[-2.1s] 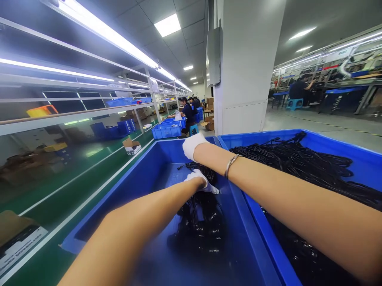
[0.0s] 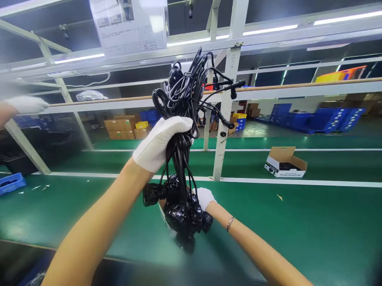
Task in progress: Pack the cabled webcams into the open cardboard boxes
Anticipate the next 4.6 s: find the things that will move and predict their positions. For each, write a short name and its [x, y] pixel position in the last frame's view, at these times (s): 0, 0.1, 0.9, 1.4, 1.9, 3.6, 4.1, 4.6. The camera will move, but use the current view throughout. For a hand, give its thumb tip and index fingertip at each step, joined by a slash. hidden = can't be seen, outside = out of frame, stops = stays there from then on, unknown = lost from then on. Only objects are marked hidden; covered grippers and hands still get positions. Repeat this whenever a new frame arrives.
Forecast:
bundle of black cabled webcams: [181, 151] [177, 153] [247, 216] [246, 231] [208, 215] stops
open white cardboard box: [167, 211] [165, 197] [170, 187] stops
black webcam with cable: hidden hidden hidden hidden hidden [205, 177] [199, 182] [203, 194]
left hand: [194, 125]/[189, 128] [189, 131]/[186, 134] [244, 235]/[250, 202] [261, 244]/[266, 219] [181, 219]/[180, 214] [204, 169]/[202, 174] [196, 170]/[202, 177] unknown

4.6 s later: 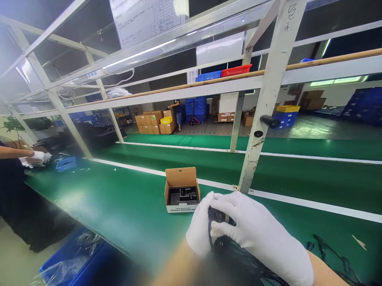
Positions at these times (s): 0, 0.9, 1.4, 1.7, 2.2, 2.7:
black webcam with cable: [217, 216] [168, 199] [187, 178] [187, 190] [172, 184] [181, 191]
right hand: [218, 223]/[209, 213] [171, 203]/[161, 193] [190, 182]/[188, 176] [193, 190]/[190, 189] [174, 187]/[170, 178] [187, 182]/[189, 183]

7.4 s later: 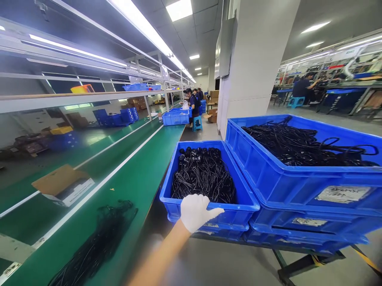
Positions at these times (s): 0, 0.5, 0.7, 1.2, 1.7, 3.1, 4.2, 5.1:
blue plastic crate of webcams: [206, 183] [204, 180] [190, 187] [139, 215] hidden hidden hidden hidden
left hand: [222, 209]/[203, 207] [224, 221]/[207, 217] unknown

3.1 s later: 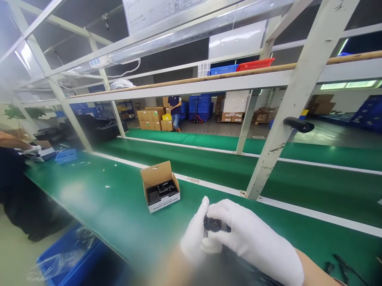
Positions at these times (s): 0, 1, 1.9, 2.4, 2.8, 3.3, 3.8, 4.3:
open white cardboard box: [161, 188] [169, 188] [193, 195] [193, 195] [193, 195] [193, 195] [193, 193] [222, 165]
open white cardboard box: hidden hidden hidden hidden hidden [85, 181] [85, 181] [150, 206]
black webcam with cable: [213, 225] [228, 218] [205, 178] [196, 195] [189, 193] [195, 198] [197, 197] hidden
small round black disc: [224, 227] [228, 219] hidden hidden hidden hidden hidden hidden
left hand: [204, 198]/[216, 221] [172, 202]/[173, 202] unknown
right hand: [219, 233]/[213, 232] [225, 223]/[217, 209] [208, 182]/[207, 176] [203, 193]/[203, 197] [188, 188]/[186, 184] [202, 197]/[205, 197] [198, 216]/[198, 210] [222, 177]/[224, 175]

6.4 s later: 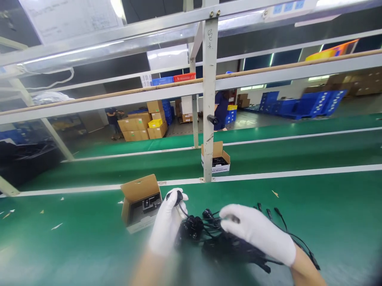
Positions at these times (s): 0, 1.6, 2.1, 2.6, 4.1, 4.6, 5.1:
black webcam with cable: [176, 197] hidden hidden [165, 224] [147, 205] [149, 199] [127, 210]
right hand: [223, 220]/[220, 218] [215, 143]/[216, 141] [212, 122]/[217, 120] [180, 198]/[192, 203] [150, 209]/[143, 197] [155, 194]/[153, 194] [131, 223]/[128, 211]

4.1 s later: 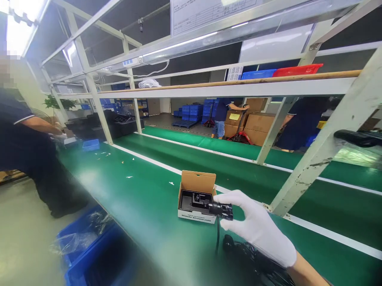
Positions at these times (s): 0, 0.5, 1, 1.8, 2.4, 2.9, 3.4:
open white cardboard box: [198, 198] [198, 198] [198, 198] [198, 198] [197, 197] [249, 175] [268, 179]
open white cardboard box: hidden hidden hidden [80, 138] [80, 138] [157, 178] [208, 192]
black webcam with cable: [221, 211] [201, 198] [198, 203] [204, 201] [200, 201] hidden hidden
right hand: [224, 217]/[217, 199] [209, 196]/[206, 194] [199, 217]/[195, 203] [213, 193]/[211, 192] [204, 218]/[204, 207] [246, 187]/[249, 183] [295, 270]/[308, 271]

